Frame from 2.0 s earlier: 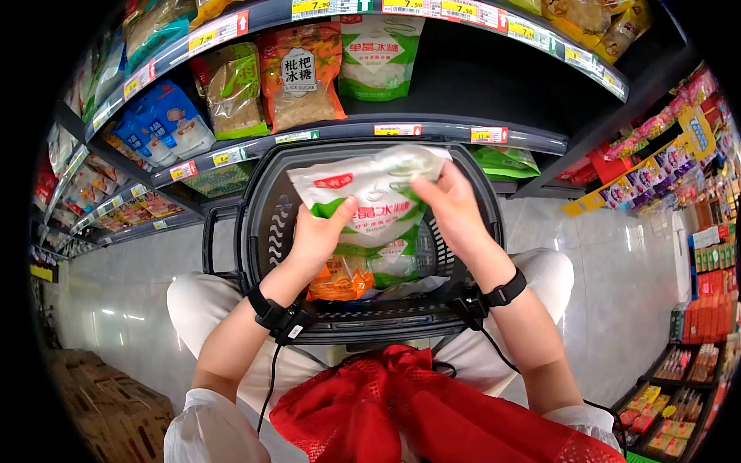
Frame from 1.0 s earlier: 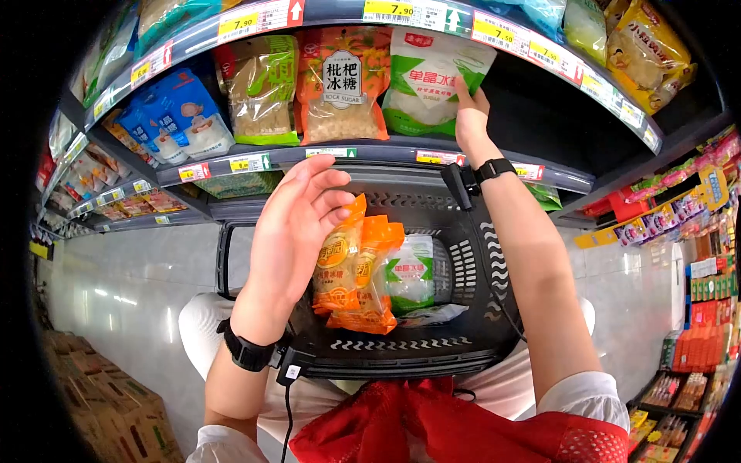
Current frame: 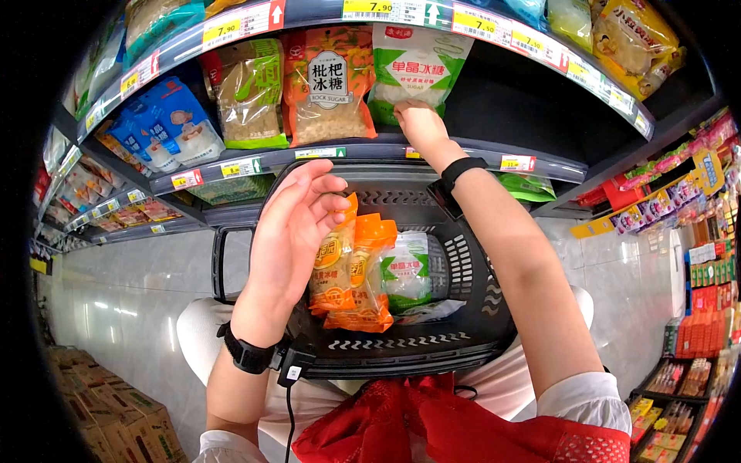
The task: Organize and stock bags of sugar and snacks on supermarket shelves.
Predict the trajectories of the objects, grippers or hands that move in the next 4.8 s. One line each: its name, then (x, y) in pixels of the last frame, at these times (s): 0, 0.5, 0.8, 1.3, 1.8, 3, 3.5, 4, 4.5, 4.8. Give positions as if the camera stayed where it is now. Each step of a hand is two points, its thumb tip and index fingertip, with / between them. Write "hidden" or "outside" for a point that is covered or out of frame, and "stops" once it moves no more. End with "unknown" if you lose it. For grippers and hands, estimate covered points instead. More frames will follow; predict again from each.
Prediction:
green and white rock sugar bag: (415, 74) (418, 79) (428, 83) stops
green and white rock sugar bag: (404, 269) (404, 269) (404, 269) (402, 269) (408, 265) (418, 255) (427, 216) (432, 204) (426, 234) (439, 223)
left hand: (300, 175)/(329, 161) (297, 174)/(328, 163) (312, 180)/(339, 168) (336, 189)/(358, 181) (346, 192)/(366, 185) (396, 239)/(406, 238) (413, 253)/(410, 227) (408, 261)/(412, 232) (405, 258)/(399, 234) (406, 246)/(397, 217)
right hand: (398, 111)/(400, 109) (406, 121)/(409, 120) (410, 196)/(420, 197) (406, 265)/(431, 251) (411, 260)/(424, 258) (439, 237)/(422, 238) (454, 239)/(451, 201) (460, 234)/(462, 204) (465, 241)/(462, 211) (459, 222)/(459, 198)

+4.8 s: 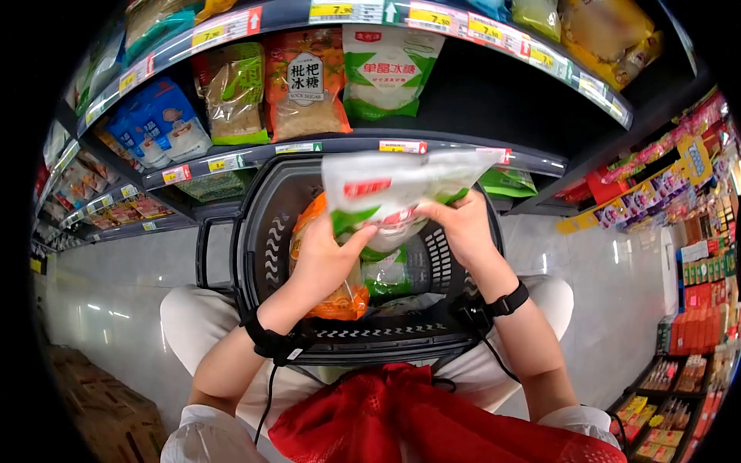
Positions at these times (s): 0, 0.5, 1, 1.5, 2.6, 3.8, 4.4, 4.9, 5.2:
green and white rock sugar bag: (388, 71) (388, 71) hidden hidden hidden (443, 71) stops
green and white rock sugar bag: (396, 203) (339, 62) (357, 56) (356, 59) (360, 64) (374, 77) (374, 80) (368, 82) (366, 80)
green and white rock sugar bag: hidden hidden hidden hidden hidden (455, 52) (405, 56) (410, 67) (371, 69)
left hand: (367, 226)/(359, 200) (326, 196)/(328, 155) (334, 202)/(338, 163) (351, 216)/(354, 178) (359, 226)/(368, 188) (342, 75)/(340, 73) (344, 76)/(343, 77) stops
right hand: (418, 203)/(419, 181) (405, 78)/(409, 65) (401, 88)/(445, 68) (369, 117)/(358, 81) (387, 92)/(414, 84) (447, 91)/(443, 88) (412, 72)/(407, 68) (430, 61)/(427, 53) (383, 58)/(378, 51)

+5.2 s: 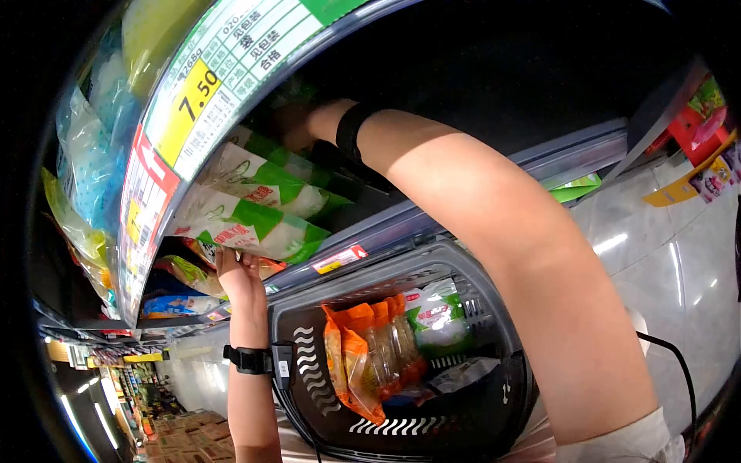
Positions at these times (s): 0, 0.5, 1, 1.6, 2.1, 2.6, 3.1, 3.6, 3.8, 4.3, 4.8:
green and white rock sugar bag: (266, 185) (266, 185) (266, 185) (222, 228) (263, 193) stops
green and white rock sugar bag: (243, 226) (243, 227) (240, 228) (226, 252) (242, 240) (244, 239) (243, 243) (244, 245) (245, 244) (243, 232) (246, 230)
green and white rock sugar bag: (281, 155) (277, 154) (245, 145) (252, 173) (261, 156) (274, 160) (274, 160) (274, 160) (274, 160) (274, 160) (282, 148)
left hand: (231, 240)/(228, 232) (230, 240)/(229, 234) (231, 240)/(231, 235) (224, 251)/(226, 243) (226, 242)/(231, 239) (227, 243)/(232, 234) (228, 246)/(233, 241) (227, 249)/(232, 238) (227, 250)/(232, 239) (254, 270)/(234, 263) (291, 240)/(246, 239)
right hand: (277, 139)/(275, 127) (283, 141)/(283, 135) (264, 155)/(280, 148) (277, 225)/(269, 219) (281, 138)/(287, 132) (294, 127)/(295, 119) (275, 100)/(283, 91) (289, 83)/(291, 75) (290, 80)/(295, 70) (296, 105)/(298, 96) (299, 135)/(294, 126)

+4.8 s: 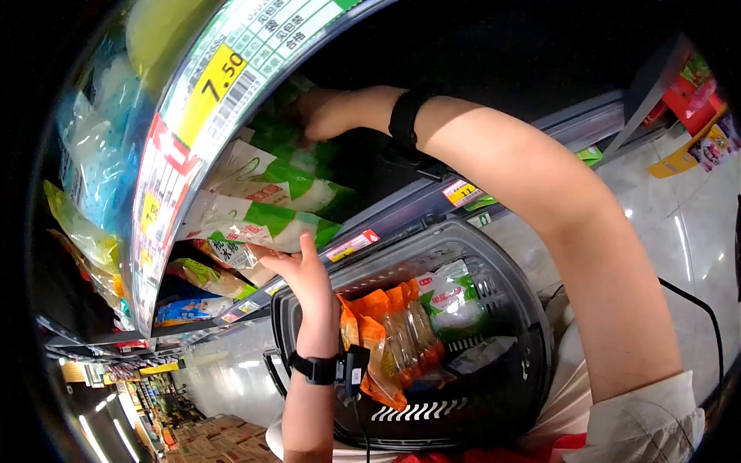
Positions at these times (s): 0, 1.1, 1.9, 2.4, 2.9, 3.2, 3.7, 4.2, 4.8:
green and white rock sugar bag: (276, 185) (296, 148) (283, 166) stops
green and white rock sugar bag: (257, 225) (248, 195) (252, 210) stops
green and white rock sugar bag: (452, 300) (452, 300) (452, 300) (459, 302) (457, 301) (462, 302) (426, 333) (335, 440) (320, 419)
green and white rock sugar bag: (287, 141) (304, 104) hidden hidden hidden hidden hidden hidden hidden
bunch of orange sugar bags: (389, 338) (389, 338) (389, 338) (384, 352) stops
left hand: (303, 230)/(257, 233) (310, 197)/(250, 218) (321, 288)/(282, 264) (311, 376)/(305, 361) (302, 378)/(298, 362) (304, 372)/(301, 357) (317, 385)/(304, 364) (358, 426)/(352, 401) (329, 405)/(338, 377)
right hand: (302, 128)/(296, 120) (316, 119)/(313, 119) (340, 223)/(354, 210) (458, 293)/(468, 280) (451, 293)/(481, 282) (459, 294)/(471, 292) (443, 331)/(449, 310) (373, 446)/(368, 413) (379, 404)/(388, 397)

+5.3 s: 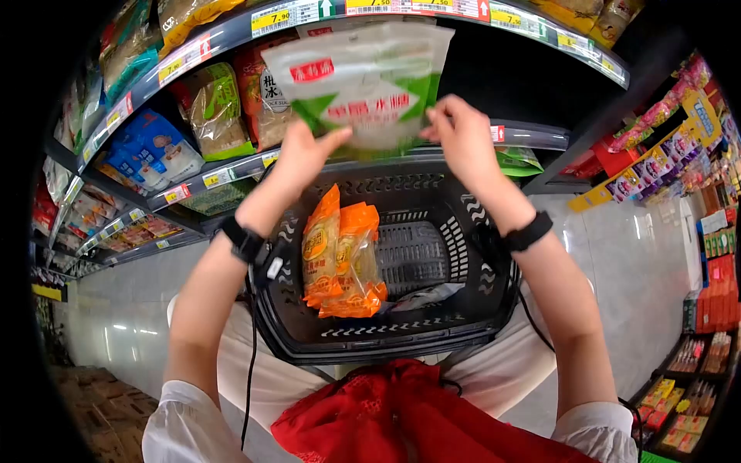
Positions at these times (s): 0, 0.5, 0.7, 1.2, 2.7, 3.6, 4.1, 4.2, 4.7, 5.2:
green and white rock sugar bag: (365, 95) (375, 70) (377, 71) (314, 85) stops
bunch of orange sugar bags: (343, 257) (343, 257) (343, 257) (348, 258) (364, 261) (389, 248) (403, 252) (413, 258) stops
white and blue sugar cane bag: (425, 297) (425, 297) (425, 297) (425, 297) (425, 297) (425, 297) (425, 297) (425, 297) (441, 295) (430, 246)
left hand: (350, 130)/(343, 116) (354, 97)/(336, 94) (357, 103)/(330, 89) (350, 244)/(323, 212) (356, 267)/(342, 251) (354, 231)/(364, 203) (382, 230)/(397, 212) (392, 219)/(403, 206) (392, 218)/(404, 209) (375, 191)/(387, 181)
right hand: (432, 111)/(434, 118) (417, 90)/(415, 92) (421, 89)/(426, 87) (418, 169)/(423, 162) (471, 233)/(478, 222) (434, 238)/(442, 228) (431, 277)/(440, 273) (426, 280)/(429, 277) (445, 288)/(447, 290) (455, 217)/(446, 228)

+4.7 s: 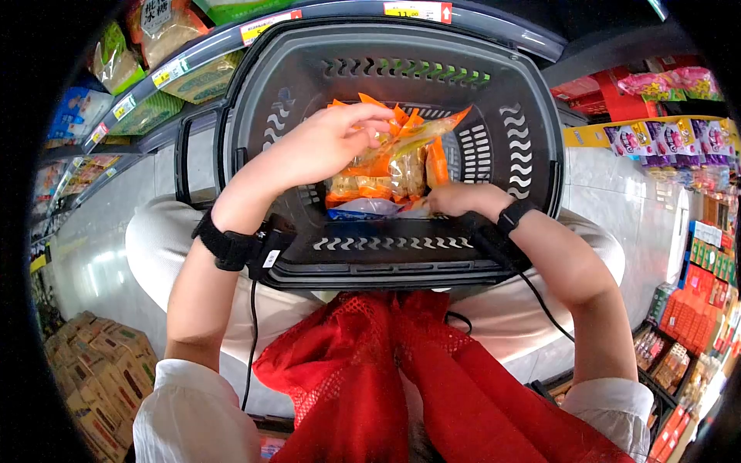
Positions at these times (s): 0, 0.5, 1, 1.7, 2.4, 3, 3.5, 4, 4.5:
white and blue sugar cane bag: (423, 208) (424, 166) (460, 100) (248, 54) (354, 13) (384, 117) (391, 113) (396, 135) (396, 135)
blue sugar bag: (362, 210) (362, 210) (362, 210) (350, 216) (549, 79) (424, 145) (431, 139) (439, 139) (501, 89)
left hand: (373, 126)/(392, 111) (351, 89)/(371, 73) (430, 152)/(428, 118) (261, 75)/(256, 38) (310, 65)/(308, 53) (367, 129)/(372, 128) (389, 129)/(387, 117) (414, 151)/(410, 147) (459, 115)/(440, 113)
right hand: (429, 204)/(431, 206) (463, 134)/(448, 144) (529, 74)/(495, 53) (358, 209)/(359, 195) (626, 108)/(593, 77) (434, 196)/(415, 165) (435, 188)/(416, 165) (438, 185)/(424, 162) (532, 91)/(473, 90)

